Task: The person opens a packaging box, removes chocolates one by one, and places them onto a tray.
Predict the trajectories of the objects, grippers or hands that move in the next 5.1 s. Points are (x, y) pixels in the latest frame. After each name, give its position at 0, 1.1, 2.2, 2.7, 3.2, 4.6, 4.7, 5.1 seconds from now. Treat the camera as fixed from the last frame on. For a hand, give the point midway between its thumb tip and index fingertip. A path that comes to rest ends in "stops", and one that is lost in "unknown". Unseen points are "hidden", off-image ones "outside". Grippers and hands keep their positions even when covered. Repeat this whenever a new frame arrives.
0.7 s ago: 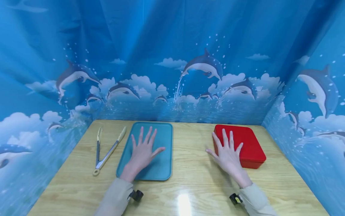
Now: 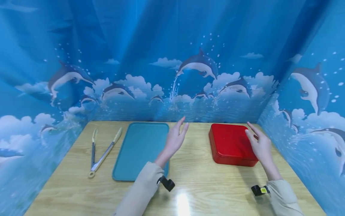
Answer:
red square tin box: (233, 150) (233, 150) (215, 151) (206, 152) (198, 156) (191, 164) (191, 164) (192, 170)
red square lid: (233, 141) (234, 141) (216, 141) (208, 142) (199, 145) (191, 151) stops
left hand: (186, 120) (215, 139) (197, 140) (188, 141) (179, 145) (171, 151) stops
right hand: (246, 126) (252, 139) (234, 139) (225, 140) (217, 143) (211, 148) stops

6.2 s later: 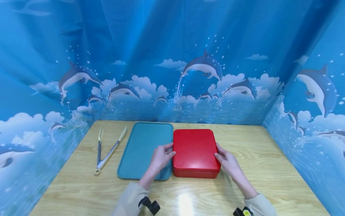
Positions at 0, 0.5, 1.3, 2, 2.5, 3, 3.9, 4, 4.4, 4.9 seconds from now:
red square lid: (196, 149) (196, 144) (193, 141) (193, 135) (192, 133) (188, 144) (188, 142) (188, 141) (190, 141) (202, 141)
left hand: (174, 147) (174, 141) (170, 137) (170, 132) (167, 130) (168, 137) (164, 132) (164, 131) (166, 132) (178, 136)
right hand: (215, 148) (216, 144) (214, 139) (214, 138) (215, 138) (213, 142) (215, 135) (213, 138) (213, 139) (226, 138)

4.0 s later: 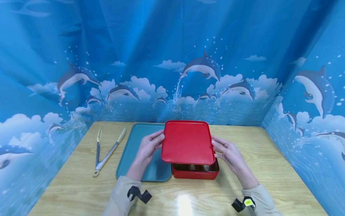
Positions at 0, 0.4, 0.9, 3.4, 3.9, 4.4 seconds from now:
red square lid: (188, 142) (189, 142) (201, 141) (244, 160) stops
left hand: (163, 132) (165, 133) (177, 137) unknown
right hand: (212, 138) (213, 140) (225, 139) (263, 159) (262, 151) (233, 141)

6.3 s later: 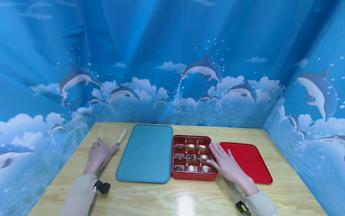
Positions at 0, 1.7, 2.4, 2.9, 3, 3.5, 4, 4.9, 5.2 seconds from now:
metal tongs with cream tips: (108, 147) (114, 126) (134, 129) (148, 126) (150, 125) (163, 122) (174, 122) stops
left hand: (106, 143) (115, 123) (140, 127) (156, 125) (159, 125) (169, 127) (176, 126) (175, 129) (177, 130)

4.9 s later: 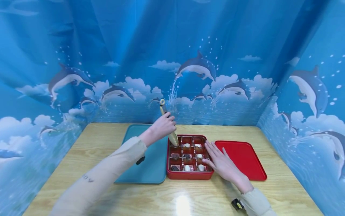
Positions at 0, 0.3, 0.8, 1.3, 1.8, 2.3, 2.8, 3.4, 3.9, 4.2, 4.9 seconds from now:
metal tongs with cream tips: (169, 123) (171, 123) (171, 123) (169, 121) (171, 123) (172, 126) (169, 123) (171, 124) (173, 125) (168, 125) (155, 122)
dark brown chocolate: (175, 146) (175, 146) (175, 146) (175, 146) hidden hidden hidden hidden hidden (177, 143) (176, 135)
left hand: (171, 129) (172, 130) (173, 130) (171, 128) (174, 128) (174, 132) (170, 131) (172, 131) (173, 133) (170, 132) (163, 125)

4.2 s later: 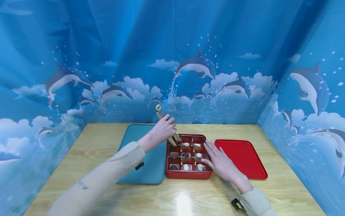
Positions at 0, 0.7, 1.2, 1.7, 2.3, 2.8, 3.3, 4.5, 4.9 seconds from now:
metal tongs with cream tips: (167, 125) (154, 121) (133, 128) (105, 131) (109, 128) (112, 132) (123, 131) (158, 127) (166, 125)
dark brown chocolate: (176, 143) (176, 135) (164, 128) (135, 128) (134, 132) stops
left hand: (170, 131) (162, 125) (142, 128) (115, 129) (117, 130) (118, 128) (129, 126) (167, 127) (174, 128)

